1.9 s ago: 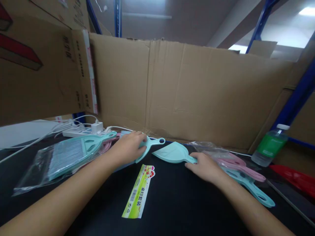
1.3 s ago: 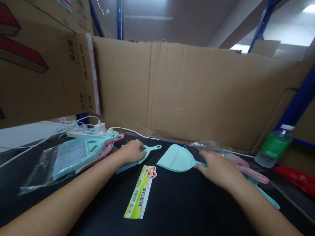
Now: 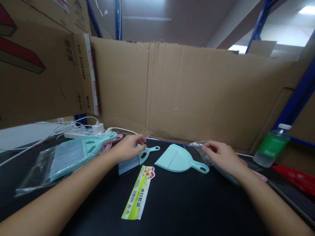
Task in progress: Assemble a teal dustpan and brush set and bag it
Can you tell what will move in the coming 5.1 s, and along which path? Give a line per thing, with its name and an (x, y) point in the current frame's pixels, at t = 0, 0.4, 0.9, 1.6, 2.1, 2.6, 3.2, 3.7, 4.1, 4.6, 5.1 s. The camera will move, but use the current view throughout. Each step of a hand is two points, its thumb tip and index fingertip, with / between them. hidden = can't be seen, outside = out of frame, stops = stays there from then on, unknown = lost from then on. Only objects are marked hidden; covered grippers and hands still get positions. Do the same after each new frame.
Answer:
teal hand brush: (137, 157) (137, 158) (140, 149) (154, 162) (151, 183) (153, 182) (153, 180) (153, 178) (154, 179) (153, 180) (176, 153)
teal dustpan: (177, 159) (176, 159) (176, 154) (150, 181) (150, 187) (152, 185) (152, 183) (153, 182) (154, 183) (153, 183) (175, 155)
left hand: (146, 145)/(145, 144) (143, 154)/(145, 150) (145, 144)/(148, 140) (161, 159)/(167, 156) (162, 175)/(169, 170) (165, 177)/(172, 176) (168, 177)/(173, 179) (167, 174)/(172, 174) (168, 174)/(173, 173) (168, 176)/(173, 175) (153, 149)/(145, 153)
right hand: (203, 147)/(203, 152) (197, 173)/(196, 165) (195, 161)/(195, 158) (175, 177)/(174, 170) (174, 183)/(172, 166) (176, 181)/(176, 173) (175, 181)/(175, 178) (175, 184)/(174, 159) (177, 166)/(180, 172) (177, 169)/(179, 171) (196, 152)/(199, 153)

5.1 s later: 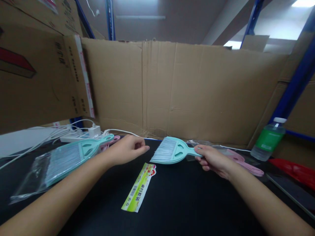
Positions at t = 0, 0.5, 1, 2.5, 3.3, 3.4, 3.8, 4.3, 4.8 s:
teal hand brush: (174, 151) (178, 153) (162, 170) (157, 183) stops
teal dustpan: (173, 154) (177, 156) (162, 173) (158, 187) stops
green and white paper label: (139, 187) (139, 187) (153, 170) (150, 184) (150, 184) (150, 184) (150, 184) (150, 184) (150, 200)
clear plastic bag: (203, 144) (203, 144) (203, 144) (203, 151) (206, 158) (204, 167) (195, 176) (198, 177) (198, 177)
left hand: (150, 149)/(143, 153) (150, 171)/(146, 168) (153, 145)/(150, 151) (147, 140)/(140, 146) (154, 150)/(151, 154) (153, 150)/(151, 154) (153, 152)/(151, 155) (142, 155)/(146, 149) (171, 181)/(172, 169)
right hand: (193, 149)/(196, 151) (196, 150)/(199, 151) (182, 161)/(185, 164) (211, 141)/(209, 143) (217, 167)/(212, 165) (219, 178)/(214, 174) (206, 190)/(200, 182) (211, 189)/(206, 185) (203, 144)/(202, 149)

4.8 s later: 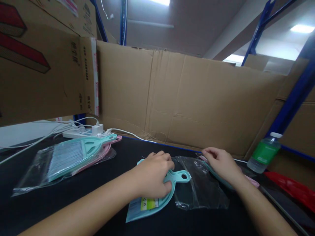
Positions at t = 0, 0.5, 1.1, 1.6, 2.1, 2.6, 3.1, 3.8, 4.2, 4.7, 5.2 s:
teal hand brush: (157, 187) (156, 187) (156, 182) (161, 180) (160, 181) (160, 180) (159, 180) (159, 181) (158, 181) stops
teal dustpan: (158, 192) (157, 192) (158, 187) (163, 185) (162, 185) (162, 184) (161, 184) (161, 185) (159, 185) stops
green and white paper label: (149, 202) (146, 199) (151, 193) (155, 191) (154, 189) (153, 182) (153, 184) (152, 186) (151, 186) (148, 186) (148, 185)
clear plastic bag: (199, 184) (199, 184) (200, 184) (189, 183) (186, 178) (184, 178) stops
left hand: (171, 185)/(172, 173) (165, 184)/(164, 180) (171, 180)/(166, 176) (175, 179)/(169, 174) (171, 178)/(170, 175) (160, 151)/(161, 153) (172, 162)/(170, 158) (168, 170)/(168, 163) (167, 171)/(168, 163) (167, 169)/(169, 161) (169, 167)/(169, 159)
right hand: (203, 151)/(202, 156) (207, 156)/(206, 160) (204, 165)/(205, 168) (200, 164)/(196, 165) (195, 171)/(191, 163) (190, 169)/(194, 167) (191, 169)/(192, 166) (192, 166)/(196, 162) (189, 169)/(191, 162) (190, 171)/(189, 163) (188, 169)/(189, 162)

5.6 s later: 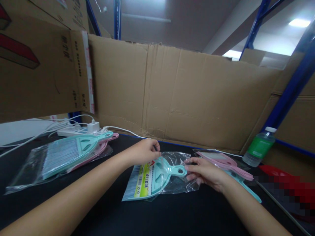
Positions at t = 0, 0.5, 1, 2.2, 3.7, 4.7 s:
teal hand brush: (152, 177) (161, 170) (167, 168) (167, 170) (171, 170) (177, 170)
teal dustpan: (153, 180) (163, 173) (168, 172) (168, 173) (172, 174) (178, 173)
green and white paper label: (144, 179) (154, 171) (159, 170) (163, 172) (166, 170) (171, 169)
clear plastic bag: (175, 174) (177, 176) (182, 175) stops
left hand: (160, 155)/(159, 153) (146, 145)/(145, 146) (150, 151)/(148, 153) (161, 168)/(166, 161) (158, 170)/(162, 165) (158, 162)/(155, 155)
right hand: (183, 166)/(184, 163) (189, 163)/(186, 160) (192, 162)/(188, 161) (192, 162)/(190, 163) (195, 163)/(192, 160) (201, 167)/(194, 159)

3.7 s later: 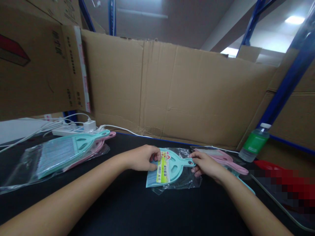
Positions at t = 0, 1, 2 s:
teal hand brush: (168, 167) (175, 167) (178, 158)
teal dustpan: (169, 170) (176, 169) (179, 161)
green and white paper label: (163, 167) (169, 166) (173, 158)
clear plastic bag: (178, 171) (179, 171) (177, 161)
left hand: (155, 167)/(159, 162) (156, 160)/(153, 153) (156, 152)/(154, 155)
right hand: (192, 159)/(189, 157) (198, 163)/(192, 156) (202, 157)/(196, 150)

